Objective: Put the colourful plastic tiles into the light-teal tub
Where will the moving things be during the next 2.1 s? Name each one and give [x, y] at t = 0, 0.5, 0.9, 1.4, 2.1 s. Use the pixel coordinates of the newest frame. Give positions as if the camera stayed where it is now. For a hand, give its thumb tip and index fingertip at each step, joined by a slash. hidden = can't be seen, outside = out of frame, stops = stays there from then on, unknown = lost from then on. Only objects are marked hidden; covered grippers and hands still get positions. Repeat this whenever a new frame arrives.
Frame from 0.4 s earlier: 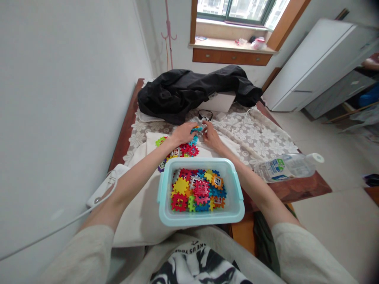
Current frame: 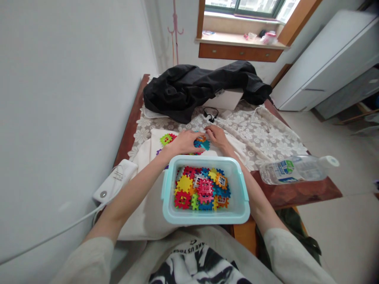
pile of colourful plastic tiles: [193, 144] [187, 145] [186, 146] [183, 148] [182, 147]
left hand: [204, 149]/[204, 137] [185, 137]/[180, 129] [181, 141]/[180, 135] [156, 131]/[158, 133] [146, 132]/[146, 141]
right hand: [206, 130]/[203, 132] [195, 146]/[194, 134] [196, 152]/[194, 137] [202, 143]/[198, 141] [203, 141]/[201, 141]

